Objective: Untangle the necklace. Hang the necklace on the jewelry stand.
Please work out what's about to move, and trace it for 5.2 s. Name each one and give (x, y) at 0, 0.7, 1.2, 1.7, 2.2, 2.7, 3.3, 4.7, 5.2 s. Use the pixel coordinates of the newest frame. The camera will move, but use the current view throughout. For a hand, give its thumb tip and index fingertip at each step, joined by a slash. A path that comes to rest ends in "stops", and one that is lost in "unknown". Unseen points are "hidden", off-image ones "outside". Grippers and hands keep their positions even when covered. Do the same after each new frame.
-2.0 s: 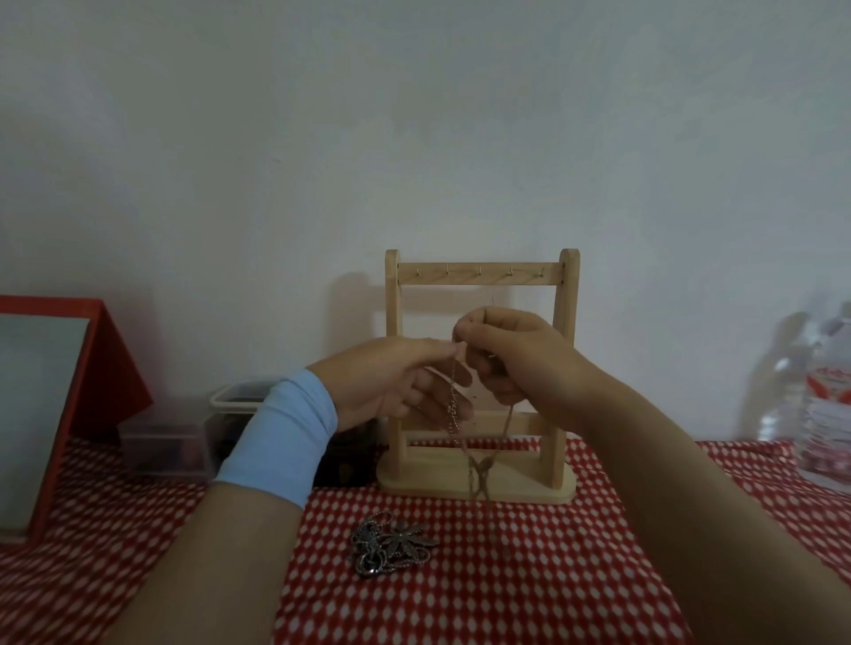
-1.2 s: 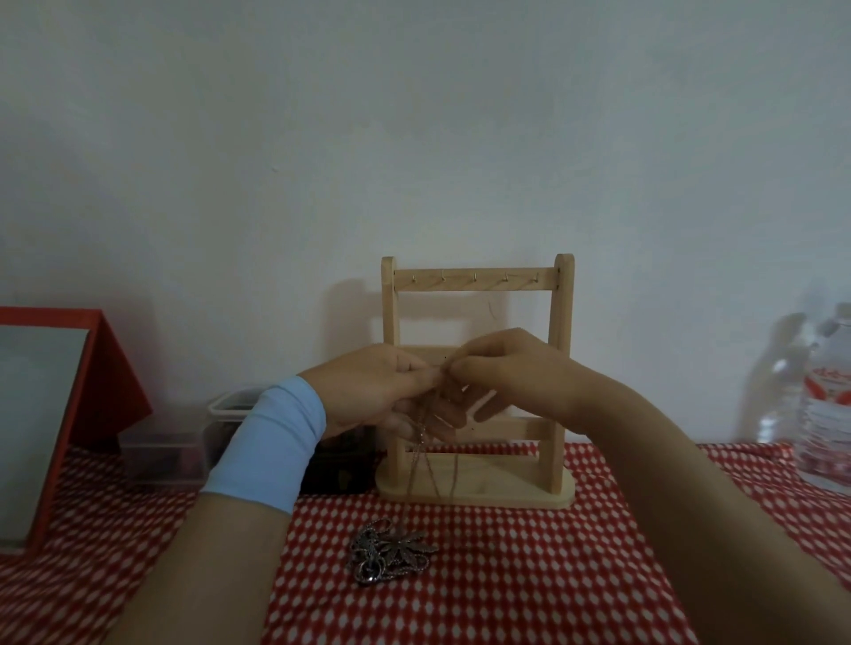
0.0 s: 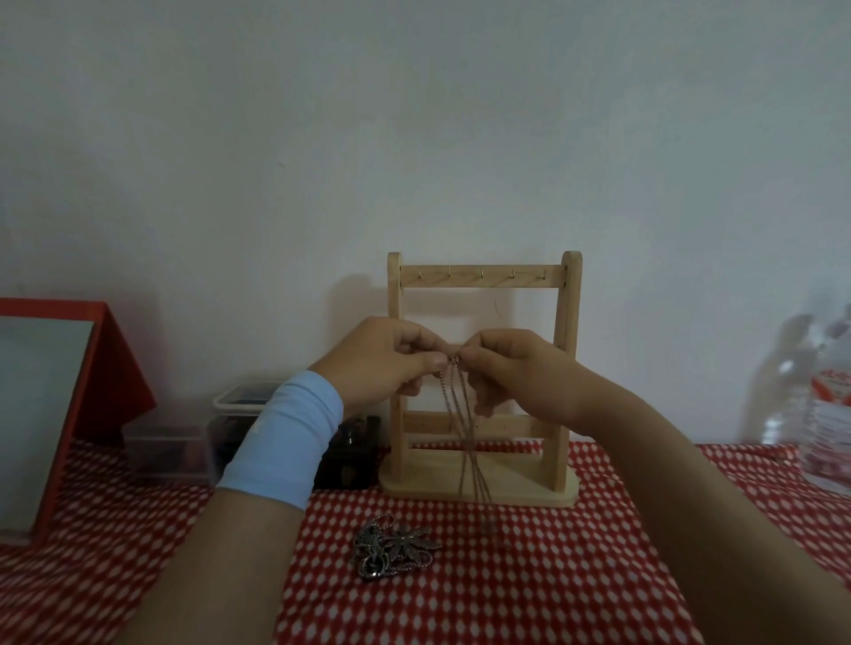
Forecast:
short thin chain necklace: (455, 412) (445, 419) (444, 418) (446, 420) (444, 411) (435, 410) (441, 436) (310, 323) (439, 405)
long thin chain necklace: (479, 476) (451, 479) (450, 478) (448, 478) (453, 474) (443, 472) (444, 477) (525, 511) (516, 525)
left hand: (442, 359)/(452, 356) (446, 360)/(454, 366) (453, 361)/(452, 371) (439, 358)/(439, 369) (440, 338)/(449, 354) (441, 330)/(455, 354) (446, 357)/(452, 380) (316, 273)/(301, 318) (442, 359)/(412, 388)
right hand: (460, 349)/(461, 377) (454, 343)/(457, 369) (458, 361)/(451, 376) (451, 357)/(447, 373) (449, 361)/(445, 363) (444, 350)/(441, 361) (449, 378)/(446, 360) (478, 416)/(469, 416) (458, 407)/(439, 385)

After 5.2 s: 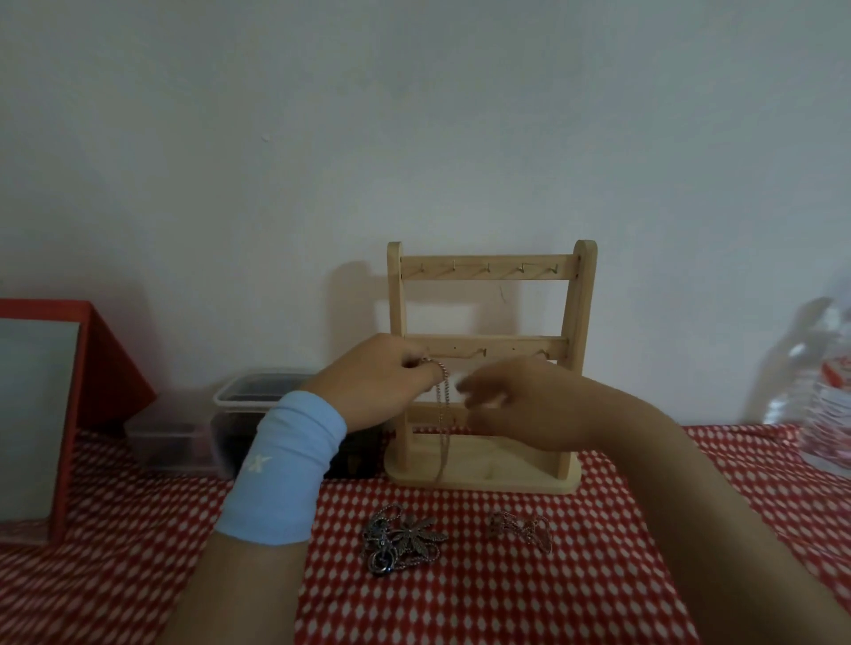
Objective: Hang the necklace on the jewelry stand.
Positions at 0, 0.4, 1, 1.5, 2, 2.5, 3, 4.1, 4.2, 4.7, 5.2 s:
short thin chain necklace: (444, 406) (441, 390) (454, 373) (461, 343) (451, 353) (455, 358) (449, 361) stops
long thin chain necklace: (523, 531) (523, 531) (523, 531) (523, 531) (523, 531) (523, 531) (537, 535) (437, 344) (435, 351) (471, 399) (536, 424)
left hand: (447, 362)/(416, 394) (434, 392)/(438, 392) (453, 359)/(454, 332) (431, 348)/(441, 373) (420, 347)/(405, 362) (432, 395)/(406, 426) (482, 482)/(487, 481) (404, 305)/(407, 323) (398, 302)/(403, 324) (469, 371)/(475, 366) (501, 379)/(522, 353)
right hand: (464, 410)/(444, 384) (461, 390)/(452, 418) (468, 357)/(461, 376) (491, 330)/(486, 342) (496, 352)/(496, 365) (487, 392)/(511, 410) (504, 530)/(512, 508) (470, 384)/(461, 410) (474, 391)/(472, 422) (481, 385)/(484, 406) (490, 377)/(492, 400)

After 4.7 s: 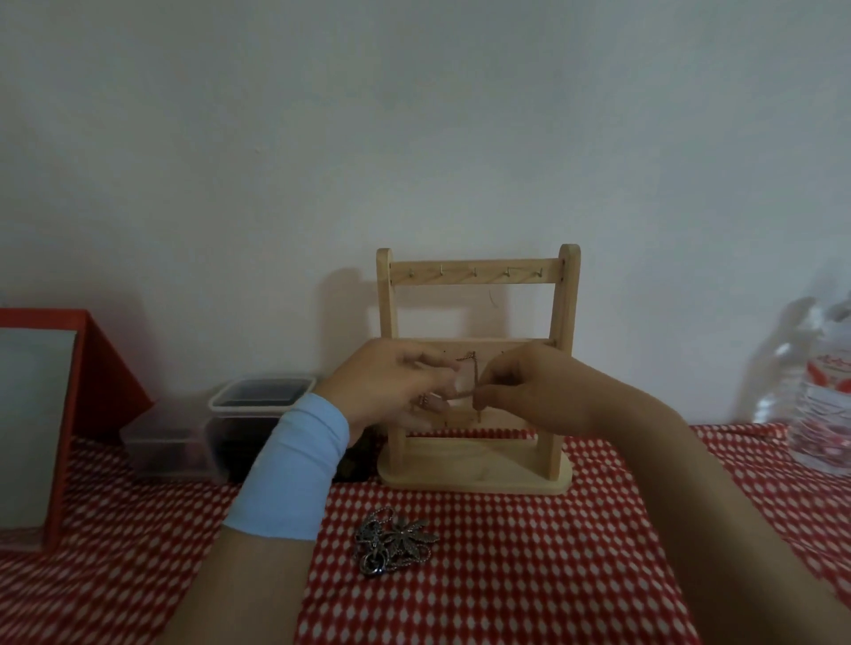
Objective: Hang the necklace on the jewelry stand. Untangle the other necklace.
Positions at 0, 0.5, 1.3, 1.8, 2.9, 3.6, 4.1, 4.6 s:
long thin chain necklace: (452, 398) (510, 421) (562, 364) (543, 390) (525, 382) stops
tangled silver necklace with leaf and ring pendants: (391, 543) (391, 543) (391, 543) (391, 543) (408, 538) (409, 473) (412, 473) (438, 504)
left hand: (456, 373)/(463, 368) (489, 380)/(509, 355) (516, 337)/(496, 376) (519, 423)/(521, 442) (390, 525)/(395, 494) (439, 431)/(441, 458) (428, 452)/(437, 462) (444, 480)/(441, 466)
right hand: (470, 387)/(472, 407) (478, 378)/(480, 401) (554, 375)/(568, 381) (524, 423)/(537, 447) (427, 537)/(413, 496) (451, 420)/(452, 410) (481, 464)/(476, 454) (459, 502)/(466, 506)

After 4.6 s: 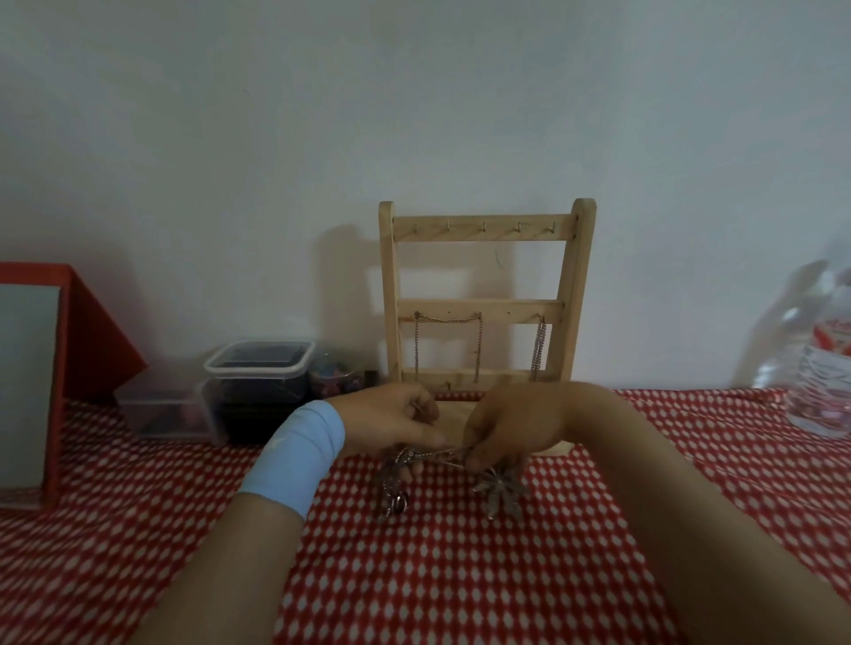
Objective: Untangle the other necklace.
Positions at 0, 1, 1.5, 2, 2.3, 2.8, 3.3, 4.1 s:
tangled silver necklace with leaf and ring pendants: (439, 465) (465, 445) (456, 400) (451, 418) (450, 397) (457, 425) (448, 411) (432, 430)
left hand: (447, 441)/(444, 427) (426, 405)/(437, 387) (394, 331)/(405, 344) (413, 432)/(407, 434) (446, 420)/(458, 422) (413, 382)/(407, 404) (430, 333)/(437, 351) (384, 366)/(375, 386)
right hand: (462, 461)/(469, 466) (439, 401)/(432, 404) (462, 432)/(445, 431) (438, 399)/(412, 391) (448, 381)/(418, 352) (446, 410)/(433, 422) (466, 398)/(440, 416) (475, 406)/(468, 401)

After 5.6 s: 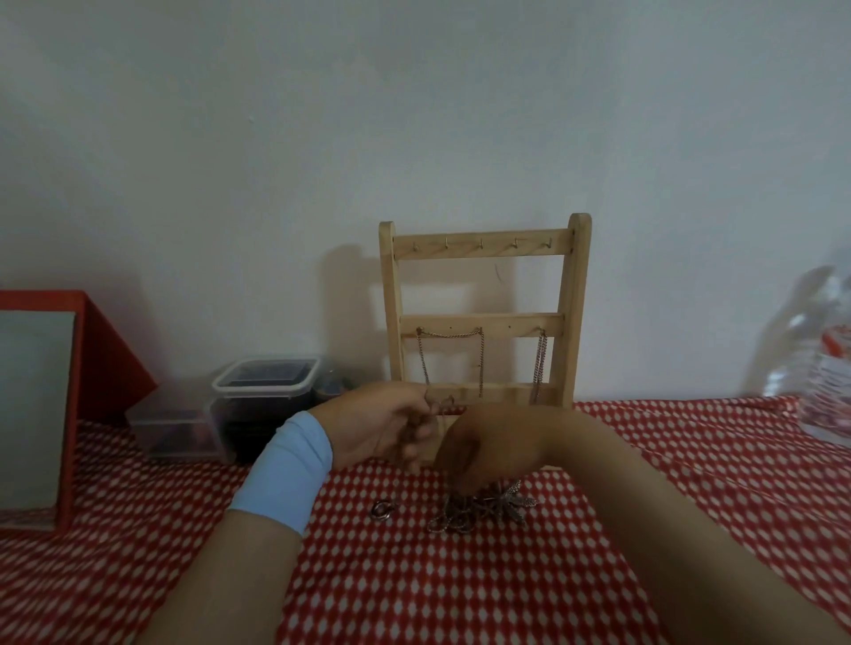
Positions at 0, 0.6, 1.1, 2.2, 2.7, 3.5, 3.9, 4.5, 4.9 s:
tangled silver necklace with leaf and ring pendants: (472, 509) (467, 514) (437, 478) (461, 521) (436, 474) (455, 483) (469, 498) (486, 508) (469, 495)
left hand: (431, 409)/(436, 416) (394, 465)/(400, 453) (391, 473)/(390, 487) (428, 518)/(414, 512) (383, 420)/(386, 453) (414, 450)/(377, 404) (408, 459)/(409, 430) (405, 448)/(410, 441) (395, 452)/(401, 452)
right hand: (455, 487)/(436, 468) (444, 504)/(442, 497) (433, 418)/(439, 436) (430, 509)/(415, 498) (410, 430)/(406, 450) (401, 422)/(409, 458) (411, 463)/(401, 455) (406, 441)/(409, 447) (408, 439)/(405, 451)

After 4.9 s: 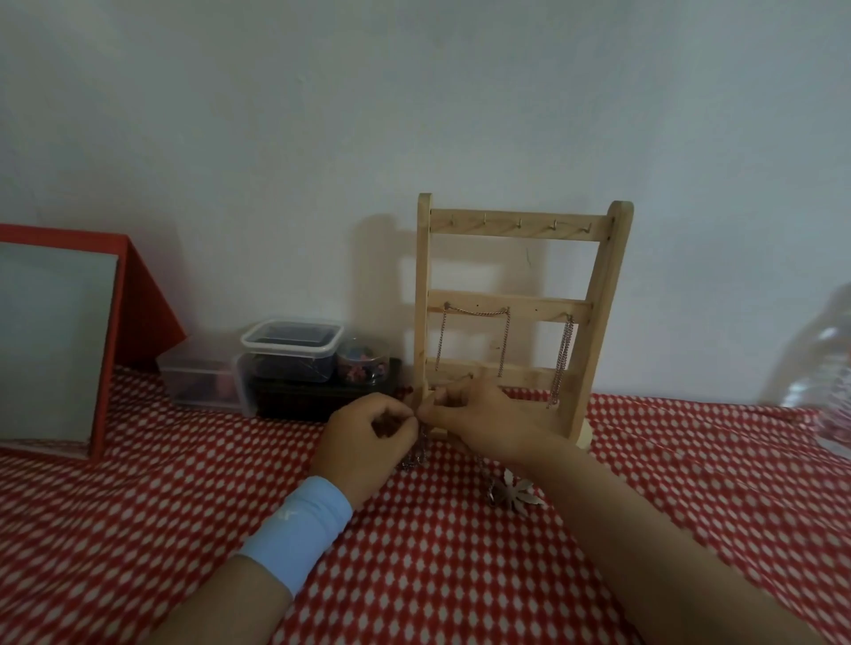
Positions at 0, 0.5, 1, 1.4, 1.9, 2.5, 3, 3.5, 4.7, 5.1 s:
tangled silver necklace with leaf and ring pendants: (481, 468) (453, 452) (451, 446) (466, 462) (496, 470) (490, 465) (485, 466) (478, 464) (418, 497) (421, 497)
left hand: (413, 420)/(419, 420) (382, 390)/(395, 400) (382, 398)/(395, 396) (413, 418)/(418, 415) (420, 417)/(421, 411) (412, 413)/(417, 412) (413, 416)/(421, 414) (399, 411)/(412, 417) (384, 469)/(385, 471) (414, 487)/(402, 477)
right hand: (427, 408)/(422, 420) (418, 416)/(417, 422) (418, 407)/(410, 406) (421, 401)/(421, 415) (426, 393)/(420, 408) (419, 421)/(419, 421) (420, 400)/(415, 410) (425, 399)/(420, 407) (434, 450)/(430, 450) (411, 432)/(419, 443)

